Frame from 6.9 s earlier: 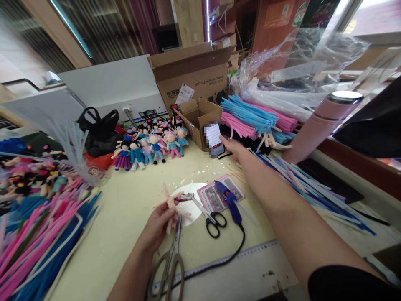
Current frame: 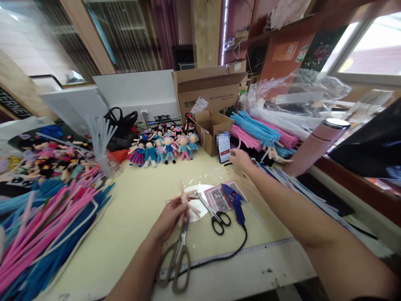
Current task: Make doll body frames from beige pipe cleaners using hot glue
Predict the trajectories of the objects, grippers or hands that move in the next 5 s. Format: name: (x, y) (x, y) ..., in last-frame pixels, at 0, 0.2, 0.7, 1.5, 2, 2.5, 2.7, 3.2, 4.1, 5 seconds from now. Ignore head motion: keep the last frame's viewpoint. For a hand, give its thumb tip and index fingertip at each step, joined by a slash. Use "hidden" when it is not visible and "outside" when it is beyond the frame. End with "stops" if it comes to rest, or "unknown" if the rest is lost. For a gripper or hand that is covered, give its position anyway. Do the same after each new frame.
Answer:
beige pipe cleaner doll frame: (185, 200) (182, 200) (170, 212) (158, 208) (153, 193) (152, 191) (151, 191) (152, 189) (163, 186) (174, 189)
left hand: (189, 203)/(192, 199) (188, 203)/(190, 199) (177, 223)/(179, 212) (165, 213)/(167, 205) (158, 193)/(160, 191) (157, 189)/(158, 187) (157, 190)/(158, 188) (156, 189)/(160, 188) (168, 187)/(168, 183) (177, 192)/(179, 189)

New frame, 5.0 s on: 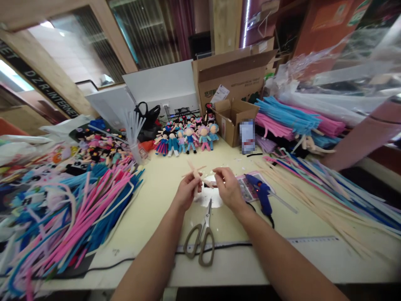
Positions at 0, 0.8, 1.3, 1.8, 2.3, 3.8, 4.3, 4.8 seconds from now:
beige pipe cleaner doll frame: (197, 176) (207, 176) (207, 173) stops
left hand: (201, 178)/(201, 176) (204, 180)/(206, 179) (203, 182)/(202, 182) (196, 181)/(195, 187) (196, 181)/(193, 188) (194, 178)/(190, 185) (203, 182)/(203, 187) (200, 179)/(200, 186)

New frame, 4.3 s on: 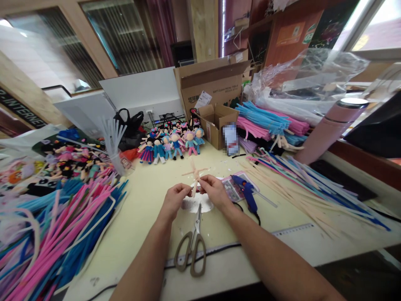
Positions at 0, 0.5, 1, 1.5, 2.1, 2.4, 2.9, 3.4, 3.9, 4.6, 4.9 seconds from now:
left hand: (190, 188)/(191, 193) (187, 186)/(188, 193) (190, 188)/(190, 196) (191, 191)/(189, 199) (191, 189)/(188, 199) (190, 193)/(190, 200) (190, 191)/(188, 201) (190, 196)/(194, 191) (188, 189)/(191, 189) (190, 189)/(189, 193) (188, 194)/(188, 194)

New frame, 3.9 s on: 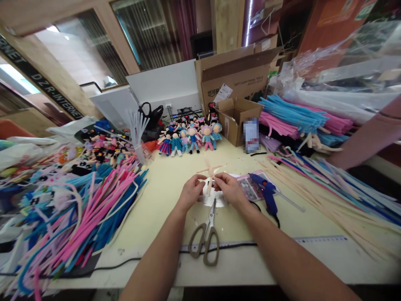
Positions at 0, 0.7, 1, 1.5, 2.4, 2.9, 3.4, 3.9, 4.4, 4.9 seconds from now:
left hand: (204, 183)/(206, 182) (206, 183)/(205, 186) (204, 187)/(204, 187) (206, 187)/(203, 187) (206, 187)/(206, 190) (207, 183)/(203, 190) (206, 185)/(205, 189) (205, 183)/(204, 185) (217, 160)/(215, 155) (245, 131)/(241, 135)
right hand: (213, 178)/(213, 180) (211, 178)/(211, 182) (212, 178)/(211, 182) (212, 178)/(211, 182) (213, 178)/(212, 181) (214, 177)/(212, 180) (214, 176)/(213, 180) (216, 174)/(215, 178) (215, 178)/(213, 179) (214, 187)/(209, 187)

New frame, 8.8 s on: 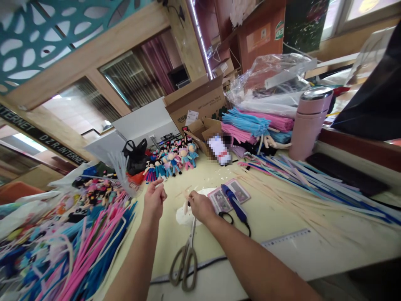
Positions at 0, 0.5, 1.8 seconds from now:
left hand: (165, 184)/(163, 180) (172, 196)/(168, 191) (175, 198)/(174, 195)

